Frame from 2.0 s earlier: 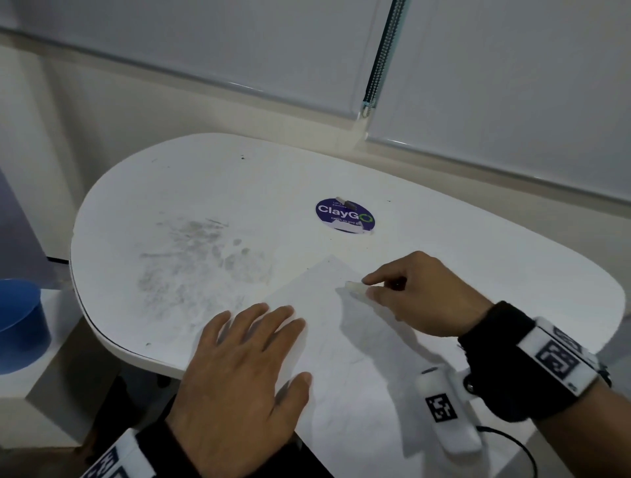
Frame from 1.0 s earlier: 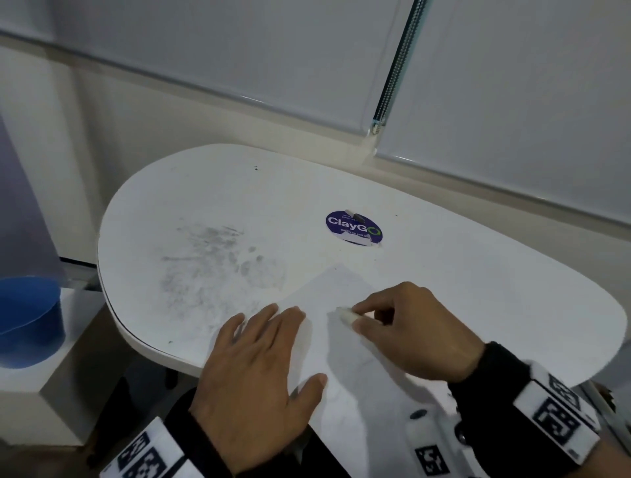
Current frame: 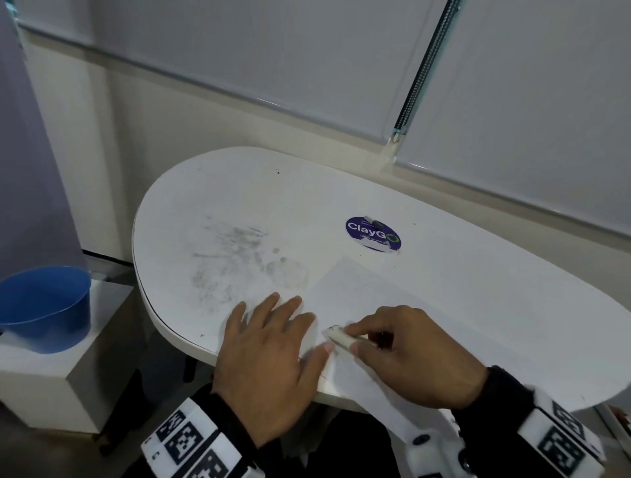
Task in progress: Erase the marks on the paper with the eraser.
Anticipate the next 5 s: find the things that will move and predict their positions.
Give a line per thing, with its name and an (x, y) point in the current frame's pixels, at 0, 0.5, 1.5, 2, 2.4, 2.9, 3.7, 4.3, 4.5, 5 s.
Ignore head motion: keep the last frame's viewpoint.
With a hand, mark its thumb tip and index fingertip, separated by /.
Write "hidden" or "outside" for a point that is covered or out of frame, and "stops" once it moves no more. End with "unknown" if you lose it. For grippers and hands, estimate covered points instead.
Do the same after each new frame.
white eraser: (343, 338) (339, 341) (353, 334) (354, 335) (352, 338) (349, 346) (347, 332) (316, 344) (326, 316) (345, 313)
left hand: (326, 346)/(312, 331) (317, 353)/(315, 338) (339, 373)/(321, 332) (337, 372)/(322, 334) (338, 374)/(321, 334) (335, 370)/(320, 333) (333, 366)/(308, 321) (335, 357)/(308, 296) (337, 361)/(309, 292) (332, 352)/(308, 289)
right hand: (351, 340)/(339, 329) (345, 341)/(336, 334) (360, 334)/(346, 324) (362, 341)/(349, 326) (358, 342)/(346, 328) (354, 356)/(343, 336) (354, 333)/(342, 324) (322, 342)/(310, 339) (329, 310)/(322, 311) (347, 307)/(343, 310)

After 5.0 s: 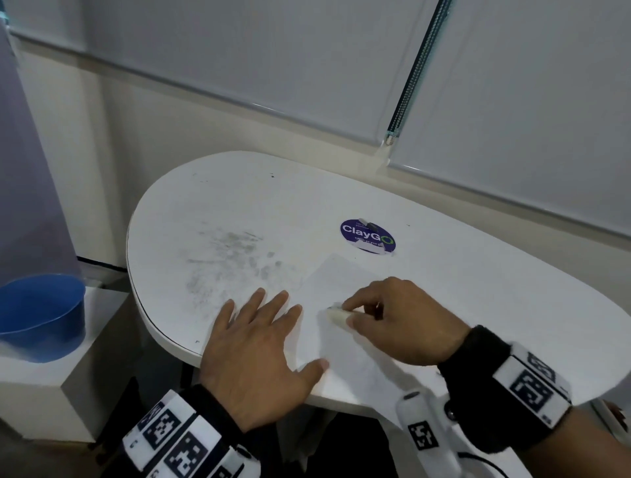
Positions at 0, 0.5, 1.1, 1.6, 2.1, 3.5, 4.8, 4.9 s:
white eraser: (340, 316) (374, 327) (343, 337) (358, 319) (344, 314) (319, 317) (338, 317) (348, 296)
white sheet of paper: (389, 357) (396, 380) (392, 372) (389, 390) (393, 378) (394, 389) (384, 378) (388, 378)
left hand: (327, 355)/(303, 293) (328, 361)/(308, 304) (335, 367)/(307, 299) (333, 363)/(303, 300) (334, 363)/(296, 292) (338, 363)/(297, 292) (337, 369)/(306, 298) (337, 370)/(306, 299)
right hand: (342, 310)/(339, 313) (381, 328)/(371, 322) (348, 337)/(339, 332) (359, 313)/(350, 315) (344, 308)/(339, 312) (327, 313)/(315, 309) (343, 315)/(334, 313) (349, 292)/(342, 293)

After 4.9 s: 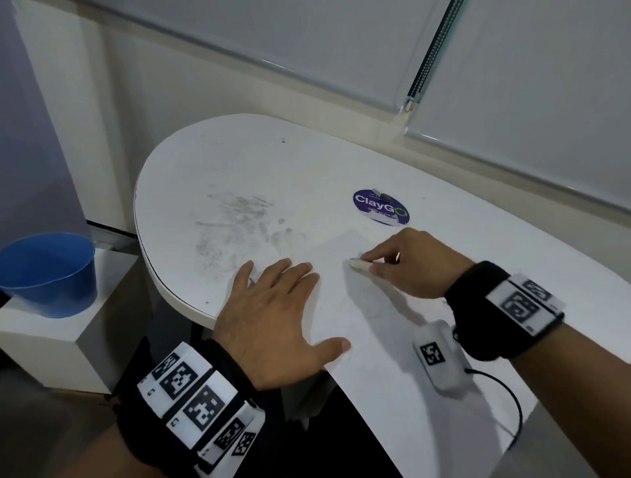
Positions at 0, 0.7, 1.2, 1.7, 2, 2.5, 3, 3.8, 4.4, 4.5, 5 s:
white eraser: (361, 265) (377, 259) (357, 285) (378, 262) (355, 264) (355, 262) (351, 286) (397, 267) (398, 323) (397, 325) (380, 328)
white sheet of paper: (399, 347) (401, 347) (390, 348) (394, 347) (394, 344) (394, 342) (389, 347) (391, 346) (387, 363) (387, 366) (393, 372)
left hand: (348, 336)/(317, 266) (349, 336)/(322, 265) (357, 340)/(323, 290) (356, 341)/(325, 294) (352, 336)/(326, 270) (353, 334)/(325, 268) (355, 334)/(322, 267) (356, 337)/(325, 270) (363, 349)/(343, 300) (363, 354)/(346, 303) (357, 346)/(335, 306)
right hand: (363, 261)/(355, 262) (381, 257)/(375, 258) (361, 279)/(351, 281) (383, 259)/(375, 258) (364, 261)/(352, 260) (361, 259)/(353, 264) (354, 284)/(352, 286) (396, 264)/(392, 267) (406, 333)/(394, 313) (406, 334)/(393, 318) (389, 341)/(381, 339)

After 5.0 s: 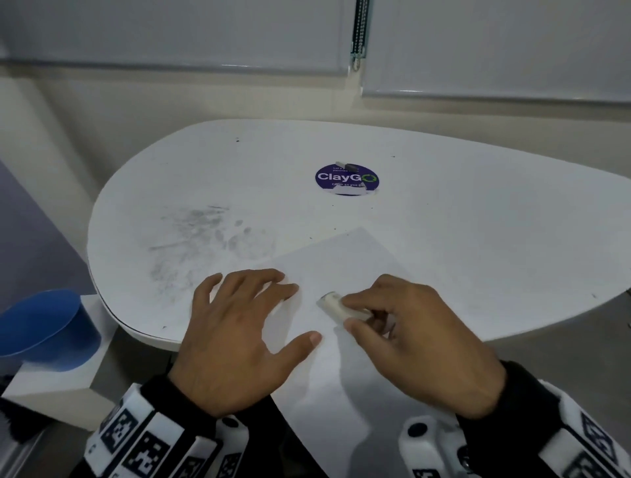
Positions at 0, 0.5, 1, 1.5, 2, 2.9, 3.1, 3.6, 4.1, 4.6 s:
white eraser: (340, 309) (364, 286) (313, 325) (362, 287) (328, 310) (338, 292) (332, 300) (348, 284) (314, 324) (361, 279)
white sheet of paper: (367, 350) (378, 344) (394, 337) (378, 345) (386, 339) (391, 323) (393, 322) (391, 323) (395, 323) (392, 338)
left hand: (318, 334)/(299, 296) (326, 340)/(305, 292) (326, 343)/(305, 292) (328, 348)/(299, 289) (328, 349)/(299, 287) (323, 337)/(300, 285) (322, 344)/(299, 280) (319, 346)/(295, 271) (323, 343)/(289, 271) (325, 346)/(294, 273)
right hand: (351, 320)/(346, 319) (373, 289)/(374, 293) (324, 331)/(311, 323) (369, 287)/(362, 284) (337, 319)/(328, 307) (343, 301)/(343, 304) (344, 300)/(332, 291) (356, 292)/(344, 285) (327, 328)/(308, 318) (370, 283)/(357, 277)

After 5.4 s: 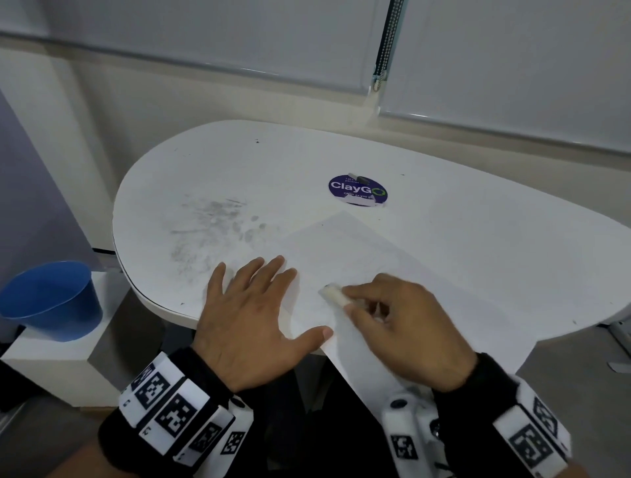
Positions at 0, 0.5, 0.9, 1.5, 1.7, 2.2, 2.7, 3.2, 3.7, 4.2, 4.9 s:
white eraser: (336, 297) (333, 307) (357, 294) (310, 303) (321, 283) (349, 297) (338, 301) (352, 296) (313, 308) (321, 322) (323, 311)
left hand: (330, 325)/(297, 264) (332, 328)/(296, 265) (330, 326)/(296, 263) (331, 327)/(291, 262) (330, 327)/(290, 261) (329, 328)/(290, 263) (332, 328)/(305, 262) (332, 333)/(309, 265) (334, 330)/(310, 266) (337, 340)/(308, 263) (337, 340)/(306, 262)
right hand: (346, 303)/(336, 298) (344, 306)/(328, 299) (368, 295)/(351, 288) (319, 296)/(309, 300) (321, 277)/(323, 285) (358, 294)/(343, 292) (345, 298)/(335, 296) (362, 296)/(344, 292) (322, 310)/(305, 302) (337, 317)/(314, 315) (333, 302)/(311, 301)

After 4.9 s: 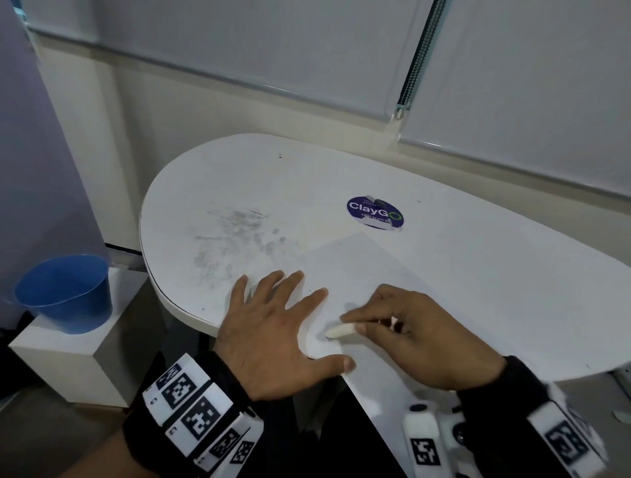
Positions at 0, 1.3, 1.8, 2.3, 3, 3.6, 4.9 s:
white eraser: (342, 330) (360, 323) (366, 314) (351, 324) (355, 316) (369, 316) (364, 310)
white sheet of paper: (406, 341) (405, 330) (404, 331) (402, 328) (403, 331) (399, 342) (393, 343)
left hand: (354, 361)/(326, 279) (351, 345)/(331, 284) (351, 348)/(329, 282) (348, 338)/(327, 282) (350, 340)/(323, 277) (349, 334)/(322, 292) (348, 347)/(324, 273)
right hand: (352, 322)/(331, 319) (373, 332)/(356, 318) (380, 317)/(366, 312) (360, 328)/(344, 322) (369, 315)/(352, 310) (381, 321)/(370, 314) (368, 313)/(359, 304)

